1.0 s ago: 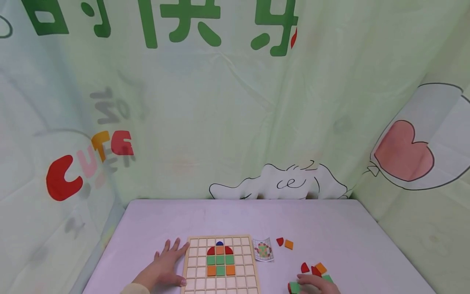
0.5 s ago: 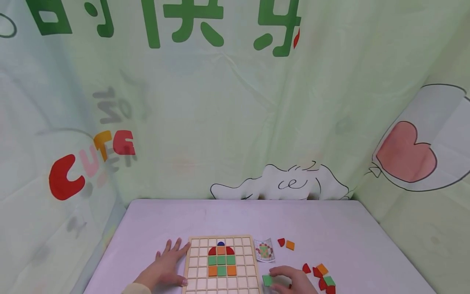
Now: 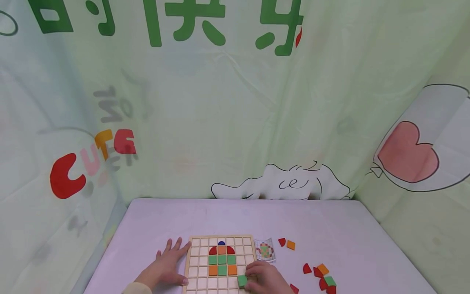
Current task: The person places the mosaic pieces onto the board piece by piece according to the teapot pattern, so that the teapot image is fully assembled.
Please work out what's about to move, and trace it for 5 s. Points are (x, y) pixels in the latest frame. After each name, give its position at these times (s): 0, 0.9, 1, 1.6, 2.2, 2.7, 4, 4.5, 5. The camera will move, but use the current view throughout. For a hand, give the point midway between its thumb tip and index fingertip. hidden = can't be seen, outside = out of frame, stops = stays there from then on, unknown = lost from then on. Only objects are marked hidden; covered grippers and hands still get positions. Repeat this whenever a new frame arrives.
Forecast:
green square tile: (242, 281) (234, 282) (234, 281) (232, 281) (232, 282) hidden (233, 282) stops
right hand: (254, 279) (246, 280) (246, 281) (246, 281) (245, 278) (229, 271) (271, 265) (311, 273) (337, 286)

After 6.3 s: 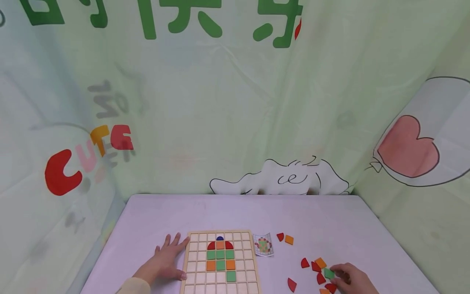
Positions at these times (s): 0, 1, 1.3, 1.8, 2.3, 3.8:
green square tile: (328, 274) (270, 269) (248, 269) (220, 271) (211, 276) (210, 277)
right hand: (340, 276) (280, 269) (259, 268) (231, 272) (223, 278) (238, 272)

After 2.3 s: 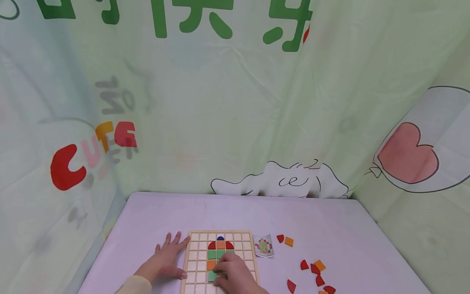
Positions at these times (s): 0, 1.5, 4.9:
right hand: (223, 278) (239, 273) outside

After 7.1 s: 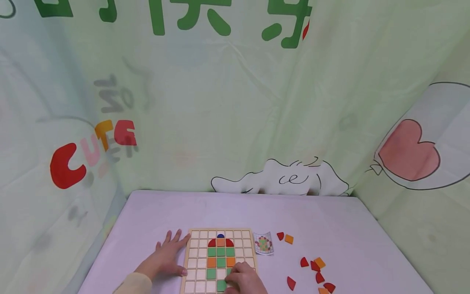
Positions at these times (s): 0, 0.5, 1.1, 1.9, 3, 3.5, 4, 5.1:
orange square tile: (324, 291) (324, 291) (324, 291) hidden (328, 289) (327, 291) (326, 293) (306, 280)
right hand: (233, 285) (234, 285) (249, 274) (310, 272) (327, 287) unknown

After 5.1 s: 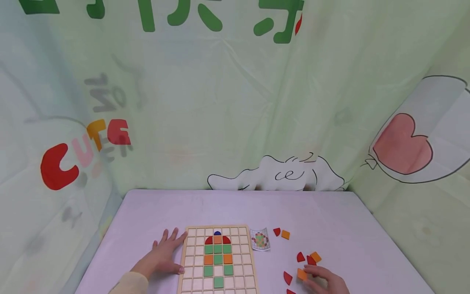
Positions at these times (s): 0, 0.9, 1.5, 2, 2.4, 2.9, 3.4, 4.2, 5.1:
orange square tile: (302, 274) (247, 277) (233, 282) stops
right hand: (310, 274) (256, 274) (244, 279) (242, 280) (241, 280) (243, 280) (244, 279) (298, 257) (326, 257)

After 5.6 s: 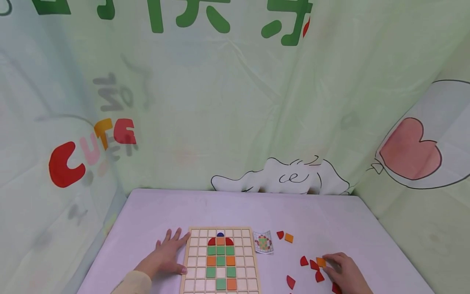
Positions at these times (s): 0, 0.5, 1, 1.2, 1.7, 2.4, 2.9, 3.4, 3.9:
orange square tile: (321, 262) (322, 259) (304, 259) (292, 258) (259, 263) (223, 278) (210, 283) stops
right hand: (333, 264) (332, 261) (315, 258) (303, 259) (271, 262) (235, 276) (223, 284) stops

